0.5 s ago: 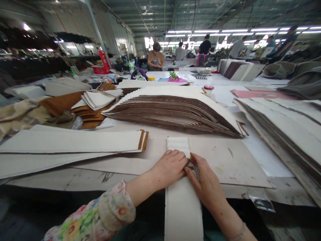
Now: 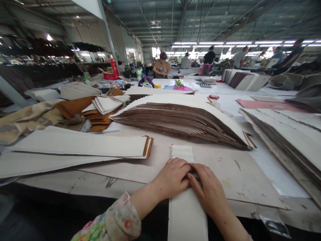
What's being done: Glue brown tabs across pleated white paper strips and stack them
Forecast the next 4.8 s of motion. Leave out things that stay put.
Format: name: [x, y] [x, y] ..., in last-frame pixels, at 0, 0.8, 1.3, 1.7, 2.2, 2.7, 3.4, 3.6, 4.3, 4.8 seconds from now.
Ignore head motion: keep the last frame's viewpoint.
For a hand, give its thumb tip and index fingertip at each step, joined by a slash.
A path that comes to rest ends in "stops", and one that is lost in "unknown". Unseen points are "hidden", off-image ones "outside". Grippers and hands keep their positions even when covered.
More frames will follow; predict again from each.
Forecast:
left hand: [190, 179]/[192, 173] [190, 180]/[190, 174] [194, 180]/[192, 172] [193, 181]/[193, 173] [193, 180]/[193, 173] [193, 180]/[193, 173] [193, 180]/[193, 173] [193, 180]/[192, 173] [193, 180]/[193, 173] [192, 180]/[189, 165]
right hand: [190, 176]/[189, 166] [192, 175]/[190, 168] [200, 172]/[194, 166] [214, 170]/[211, 168] [211, 170]/[208, 169] [223, 173]/[219, 171] [230, 172]/[228, 169] [221, 172]/[219, 168] [202, 168]/[206, 171] [193, 171]/[188, 163]

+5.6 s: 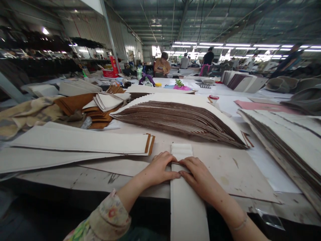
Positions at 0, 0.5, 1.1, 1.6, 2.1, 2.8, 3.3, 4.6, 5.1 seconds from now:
left hand: [180, 177]/[178, 164] [180, 176]/[177, 169] [172, 172]/[175, 170] [175, 158]/[177, 160] [185, 152]/[178, 154] [187, 161]/[195, 158] [189, 160]/[195, 159] [177, 162]/[178, 157] [178, 161]/[178, 158]
right hand: [182, 171]/[177, 164] [182, 172]/[177, 168] [183, 173]/[180, 172] [184, 172]/[181, 171] [185, 172]/[181, 170] [187, 172]/[182, 171] [187, 172]/[183, 172] [182, 165]/[184, 152] [179, 165]/[179, 158]

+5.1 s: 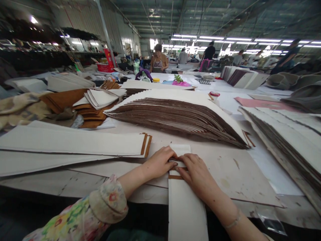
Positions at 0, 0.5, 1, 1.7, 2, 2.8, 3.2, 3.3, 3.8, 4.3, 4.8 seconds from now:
left hand: [176, 164]/[177, 161] [168, 166]/[176, 162] [168, 155]/[175, 155] [186, 145]/[178, 149] [195, 147]/[191, 152] [187, 156]/[192, 157] [189, 159]/[191, 161] [189, 159]/[191, 162] [175, 156]/[178, 152] [175, 156]/[177, 154] [175, 155]/[176, 157]
right hand: [178, 167]/[178, 160] [178, 167]/[180, 166] [180, 168]/[180, 167] [184, 167]/[180, 166] [185, 167]/[181, 168] [187, 167]/[184, 169] [190, 168]/[186, 171] [191, 167]/[187, 170] [184, 163]/[185, 154] [177, 159]/[178, 153] [177, 159]/[179, 157]

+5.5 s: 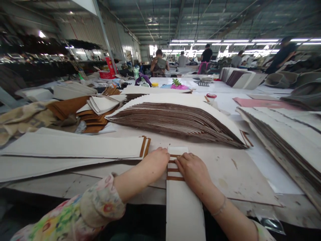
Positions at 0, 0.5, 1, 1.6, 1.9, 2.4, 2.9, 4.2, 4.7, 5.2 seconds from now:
left hand: [164, 158]/[168, 160] [183, 150]/[180, 149] [182, 151]/[188, 150] [184, 152]/[188, 153] [185, 154]/[187, 157] [174, 152]/[178, 149] [174, 153]/[178, 152] [176, 156]/[181, 157] [178, 183]/[178, 169] [176, 185]/[172, 165]
right hand: [178, 161]/[179, 164] [180, 160]/[180, 163] [181, 160]/[181, 164] [182, 161]/[181, 164] [181, 161]/[181, 163] [180, 161]/[180, 164] [180, 160]/[181, 165] [180, 160]/[181, 164] [181, 160]/[180, 165] [188, 144]/[185, 142]

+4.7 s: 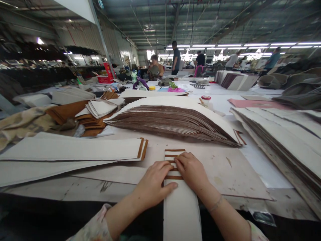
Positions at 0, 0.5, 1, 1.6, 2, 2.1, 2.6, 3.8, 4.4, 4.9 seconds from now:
left hand: [174, 181]/[175, 168] [173, 184]/[169, 164] [175, 184]/[172, 164] [174, 186]/[173, 170] [175, 185]/[173, 170] [175, 185]/[173, 171] [173, 180]/[171, 165] [173, 180]/[173, 169] stops
right hand: [177, 159]/[177, 164] [184, 143]/[181, 142] [184, 149]/[179, 156] [189, 142]/[178, 148] [186, 146]/[180, 147] [186, 146]/[179, 144] [178, 156]/[177, 157] [176, 157]/[176, 159] [177, 149]/[177, 153] [176, 154]/[177, 158]

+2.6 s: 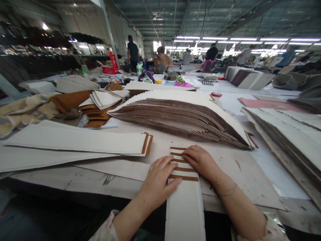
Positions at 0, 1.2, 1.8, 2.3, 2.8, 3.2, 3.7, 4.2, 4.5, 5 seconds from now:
left hand: [178, 180]/[177, 164] [179, 180]/[179, 168] [179, 181]/[179, 168] [179, 181]/[179, 168] [179, 181]/[179, 168] [179, 180]/[179, 168] [181, 181]/[177, 154] [183, 183]/[181, 158] [184, 184]/[177, 161] [182, 182]/[176, 160]
right hand: [185, 155]/[183, 156] [182, 156]/[182, 158] [184, 147]/[183, 151] [183, 153]/[183, 156] [182, 151]/[181, 152] [179, 151]/[179, 155] [184, 156]/[179, 153] [183, 158]/[179, 159] [184, 159]/[181, 161] [207, 142]/[204, 142]

